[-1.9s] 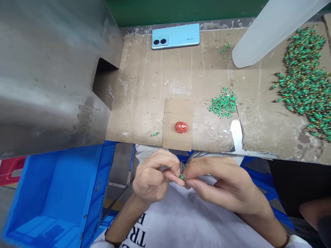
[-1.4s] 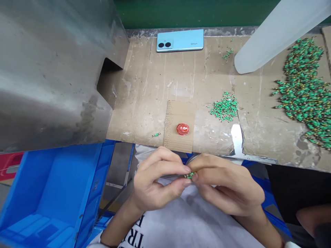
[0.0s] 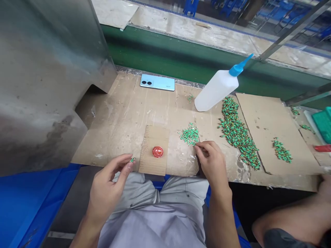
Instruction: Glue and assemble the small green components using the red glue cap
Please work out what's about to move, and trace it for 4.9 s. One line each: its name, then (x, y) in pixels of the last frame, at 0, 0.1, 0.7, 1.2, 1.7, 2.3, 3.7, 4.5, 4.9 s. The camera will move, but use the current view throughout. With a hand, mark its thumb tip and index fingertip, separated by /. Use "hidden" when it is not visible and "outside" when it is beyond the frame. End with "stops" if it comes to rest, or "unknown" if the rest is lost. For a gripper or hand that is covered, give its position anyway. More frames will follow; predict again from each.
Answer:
green and gold beaded component: (132, 160) (131, 161) (139, 171) (147, 180) (143, 181) (140, 180) (124, 162) (131, 163) (131, 164)
tiny green pin piece: hidden hidden (173, 176) (168, 177) (164, 177) hidden (161, 152) (162, 163) (159, 167)
left hand: (121, 162)/(121, 157) (119, 163)/(123, 156) (156, 174)/(161, 179) (153, 179)/(154, 180) (153, 177)/(155, 180) (149, 176)/(150, 180) (122, 162)/(123, 155) (123, 166)/(124, 160) (125, 164)/(126, 161)
right hand: (185, 145)/(183, 146) (186, 145)/(183, 147) (165, 175)/(163, 179) (158, 181)/(152, 182) (156, 176)/(153, 181) (154, 176)/(150, 181) (155, 155)/(152, 158) (155, 164)/(153, 169) (139, 168)/(136, 175)

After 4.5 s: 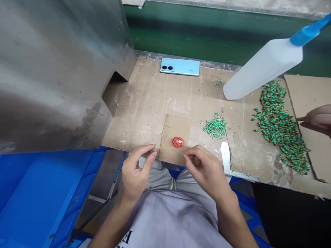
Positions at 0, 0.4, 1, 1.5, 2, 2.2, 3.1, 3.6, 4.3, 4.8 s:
green and gold beaded component: (154, 151) (154, 151) (165, 165) (170, 168) (172, 176) (173, 176) (173, 178) (173, 182) (172, 184) (171, 185)
tiny green pin piece: (183, 154) (180, 158) (176, 165) (180, 167) hidden hidden hidden hidden hidden hidden
left hand: (143, 153)/(144, 147) (146, 152)/(146, 149) (158, 164)/(157, 160) (161, 170)/(160, 164) (170, 181)/(163, 173) (170, 184)/(163, 173) (171, 187)/(161, 178) (171, 192)/(161, 183) (169, 189)/(158, 185) (171, 191)/(151, 191)
right hand: (175, 154)/(173, 159) (157, 157)/(155, 163) (168, 165)/(167, 171) (171, 166)/(172, 172) (164, 173)/(164, 179) (164, 173)/(164, 179) (166, 177)/(161, 179) (165, 183)/(163, 187) (165, 186)/(161, 190) (167, 187)/(161, 191)

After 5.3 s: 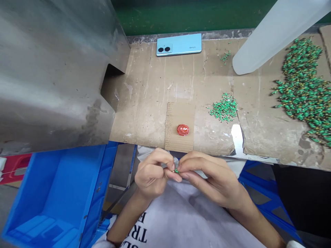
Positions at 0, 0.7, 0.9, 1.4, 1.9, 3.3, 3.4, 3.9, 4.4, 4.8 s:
green and gold beaded component: (176, 172) (177, 175) (180, 176) (186, 174) (183, 169) (181, 172) (182, 171) (182, 167) stops
left hand: (173, 174)/(150, 182) (176, 179)/(155, 187) (183, 186)/(160, 185) (174, 176)/(178, 169) (168, 170)/(175, 168) (180, 179)/(158, 175) (181, 180)/(156, 174) (181, 174)/(152, 170) stops
right hand: (172, 173)/(166, 177) (174, 176)/(165, 180) (179, 177)/(170, 182) (184, 178)/(176, 183) (181, 172)/(172, 178) (175, 172)/(172, 175) (175, 172)/(173, 174) (175, 170)/(172, 170) (175, 170)/(173, 168) (173, 167)/(171, 167)

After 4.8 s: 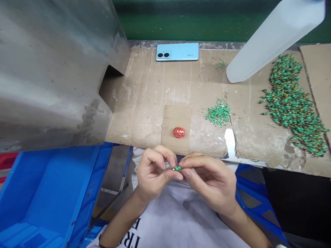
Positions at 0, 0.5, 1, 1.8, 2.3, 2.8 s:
green and gold beaded component: (177, 168) (187, 170) (185, 185) (177, 177) (183, 174) hidden
left hand: (174, 176)/(149, 173) (187, 180)/(152, 171) (187, 198)/(148, 184) (178, 185)/(148, 175) (179, 179)/(150, 172) (169, 172)/(149, 174)
right hand: (167, 170)/(166, 169) (178, 173)/(175, 172) (178, 186)/(175, 188) (170, 183)/(168, 182) (175, 174)/(175, 178) (173, 168)/(170, 179)

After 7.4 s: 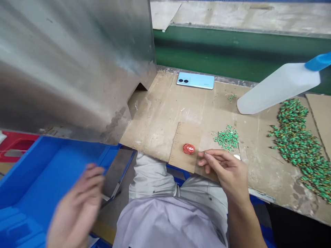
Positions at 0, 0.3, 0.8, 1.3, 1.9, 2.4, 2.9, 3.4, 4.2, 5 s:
tiny green pin piece: (205, 153) hidden hidden hidden (195, 150) (194, 150) (196, 150) (201, 151) (194, 160) (194, 167)
handful of green and gold components: hidden (167, 171) (174, 171) (173, 171) (167, 159) (164, 169) (164, 173) (168, 171) hidden (171, 165)
green and gold beaded component: hidden hidden hidden hidden (173, 160) (173, 159) (174, 161) (174, 156) (179, 161) (181, 164)
left hand: (95, 178)/(92, 166) (160, 155)/(166, 157) (183, 165)/(183, 172) (179, 166)/(178, 173) (167, 158)/(169, 155) (165, 157)/(167, 153) (167, 153)/(166, 159) (169, 154)/(168, 157) (173, 158)/(174, 157) (177, 165)/(171, 164)
right hand: (193, 152)/(193, 152) (190, 160)/(190, 160) (187, 169)/(180, 168) (185, 168)/(182, 172) (186, 150)/(184, 153) (186, 151)/(184, 154) (187, 151)/(186, 154) (190, 149)/(191, 154) (184, 159)/(184, 164) (183, 165)/(184, 168)

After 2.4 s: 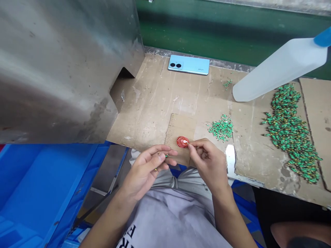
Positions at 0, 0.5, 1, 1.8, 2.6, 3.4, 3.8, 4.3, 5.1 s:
tiny green pin piece: (188, 143) (189, 143) (195, 145) (187, 155) (188, 162) hidden hidden hidden hidden
handful of green and gold components: (157, 167) (157, 172) (161, 169) hidden (163, 162) (160, 175) (159, 177) (163, 176) (163, 176)
green and gold beaded component: (166, 156) (167, 158) (167, 152) (173, 158) (174, 161) (187, 179) (187, 182) (187, 185) (187, 185)
left hand: (158, 154)/(159, 149) (159, 151)/(159, 155) (161, 151)/(161, 153) (166, 155)/(167, 153) (170, 162)/(164, 160) (179, 180)/(175, 173) (180, 181)/(176, 179) (178, 183)/(175, 181) (176, 182)/(171, 180)
right hand: (179, 145)/(177, 148) (180, 145)/(180, 148) (184, 143)/(184, 148) (177, 155)/(178, 160) (177, 161)/(178, 165) (176, 173)/(176, 178) (178, 176)/(175, 180) (176, 179)/(174, 183) (175, 179)/(175, 184)

